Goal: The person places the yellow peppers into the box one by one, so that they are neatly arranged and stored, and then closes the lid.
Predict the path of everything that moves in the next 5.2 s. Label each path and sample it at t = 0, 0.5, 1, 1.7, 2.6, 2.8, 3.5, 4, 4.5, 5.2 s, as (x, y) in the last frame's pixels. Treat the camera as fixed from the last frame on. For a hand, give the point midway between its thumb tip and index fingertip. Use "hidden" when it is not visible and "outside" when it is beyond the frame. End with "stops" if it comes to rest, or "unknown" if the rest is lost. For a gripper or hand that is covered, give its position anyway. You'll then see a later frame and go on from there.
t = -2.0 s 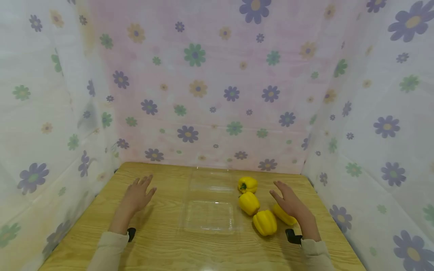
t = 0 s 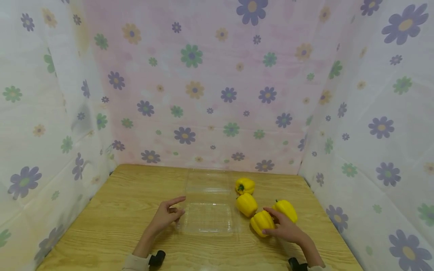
yellow bell pepper: (262, 223) (262, 222) (262, 221) (263, 222) (261, 214) (258, 210) (241, 210) (226, 211) (215, 210) (208, 205)
right hand: (267, 219) (267, 218) (267, 218) (266, 218) (267, 211) (264, 208) (247, 208) (232, 208) (221, 208) (213, 204)

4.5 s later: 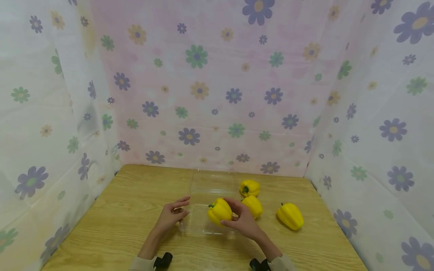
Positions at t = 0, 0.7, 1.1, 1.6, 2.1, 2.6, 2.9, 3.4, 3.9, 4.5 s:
yellow bell pepper: (220, 212) (213, 206) (212, 204) (209, 201) (204, 203) (202, 203) stops
right hand: (226, 210) (217, 206) (217, 203) (213, 200) (208, 200) (205, 201) (205, 202) (205, 203) (206, 203) (210, 204)

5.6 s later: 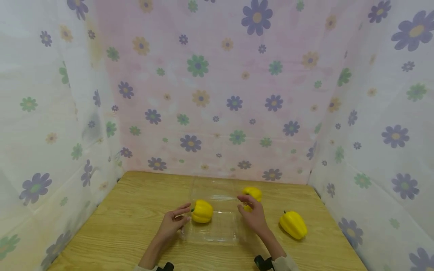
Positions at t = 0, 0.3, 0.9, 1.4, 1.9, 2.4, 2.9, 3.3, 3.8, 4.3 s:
right hand: (242, 202) (249, 203) (256, 207) (258, 209) stops

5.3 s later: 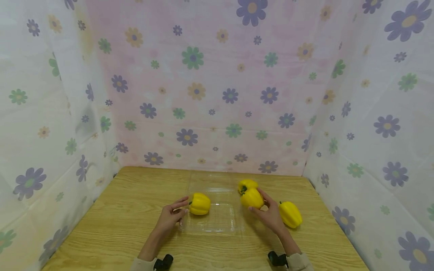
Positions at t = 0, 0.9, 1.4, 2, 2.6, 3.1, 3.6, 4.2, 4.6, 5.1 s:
yellow bell pepper: (252, 199) (245, 196) (239, 197) (234, 196) (227, 195) (225, 197) (222, 201) stops
right hand: (258, 199) (252, 197) (245, 198) (240, 197) (232, 196) (229, 196) (225, 201) (223, 204) stops

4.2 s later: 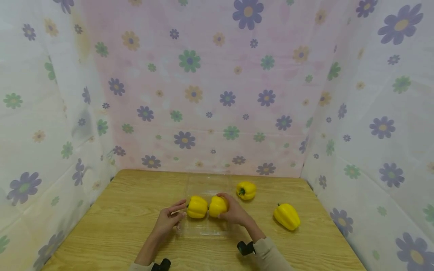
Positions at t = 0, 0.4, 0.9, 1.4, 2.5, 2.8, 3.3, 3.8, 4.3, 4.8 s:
right hand: (221, 206) (219, 205) (219, 204) (221, 204) (245, 194) (253, 191) (255, 184) (252, 185) (250, 188) (249, 189)

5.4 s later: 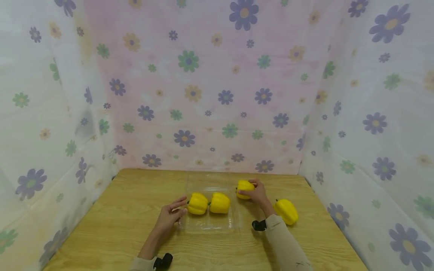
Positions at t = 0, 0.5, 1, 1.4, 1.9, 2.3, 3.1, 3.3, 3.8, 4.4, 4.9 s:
yellow bell pepper: (245, 190) (245, 190) (245, 191) (246, 191) (245, 191) (247, 188) (241, 182) (240, 182) (235, 186) (226, 194) (213, 204)
right hand: (248, 187) (248, 188) (247, 189) (248, 188) (248, 187) (249, 185) (245, 179) (243, 179) (237, 184) (228, 192) (215, 201)

